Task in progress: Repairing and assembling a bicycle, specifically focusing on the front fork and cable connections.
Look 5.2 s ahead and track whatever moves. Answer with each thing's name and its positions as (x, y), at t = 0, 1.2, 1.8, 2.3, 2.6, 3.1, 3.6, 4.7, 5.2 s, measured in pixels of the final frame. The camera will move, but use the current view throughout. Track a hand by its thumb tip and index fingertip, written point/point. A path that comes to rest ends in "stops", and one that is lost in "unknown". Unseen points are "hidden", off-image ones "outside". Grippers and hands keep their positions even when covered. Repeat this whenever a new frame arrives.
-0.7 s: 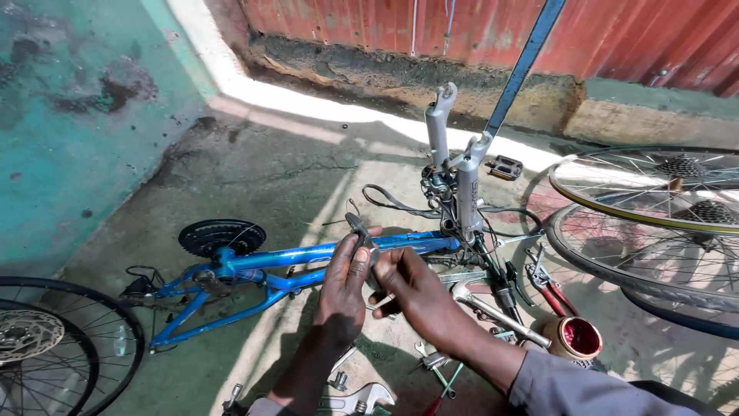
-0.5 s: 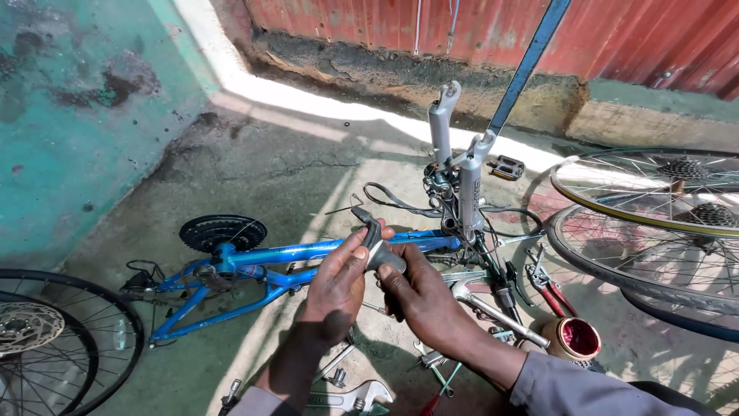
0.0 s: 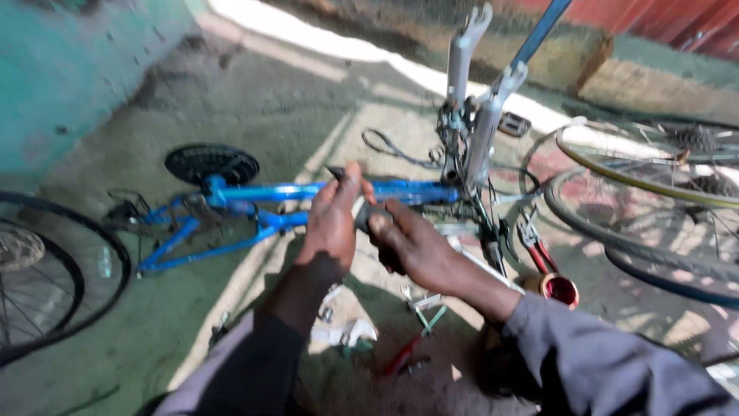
black twist-grip gear shifter with cable: (360, 208) (350, 242) (344, 274) (371, 275) (343, 279) (335, 263) (350, 212) (327, 197) (354, 244)
dirty purple patterned rag: hidden outside outside (379, 408) outside outside (332, 301) (329, 248) (389, 343)
left hand: (354, 165)/(371, 193) (342, 205)/(359, 206) (345, 262)/(357, 272) (349, 281)/(360, 285) (337, 270)/(350, 278) (300, 218)/(341, 221) (318, 199)/(356, 200) (312, 137)/(338, 154) (383, 225)/(376, 225)
right hand: (377, 215)/(366, 228) (441, 329)/(437, 325) outside (393, 261)/(382, 263) (408, 410)/(428, 398) (405, 357)/(405, 358) (361, 233)/(373, 228) (400, 184)/(397, 205) (431, 173)/(415, 211)

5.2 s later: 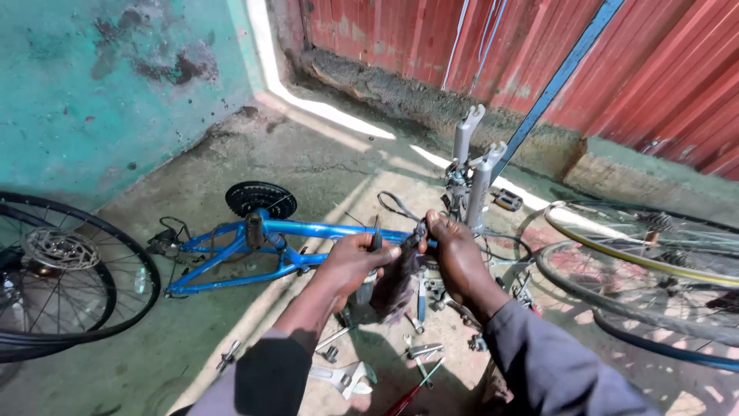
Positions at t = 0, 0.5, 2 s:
black twist-grip gear shifter with cable: (372, 263) (371, 291) (369, 285)
dirty purple patterned rag: (398, 277) (398, 341) (407, 270)
right hand: (432, 212)/(419, 236) (447, 247)/(411, 239) (425, 225)/(411, 240)

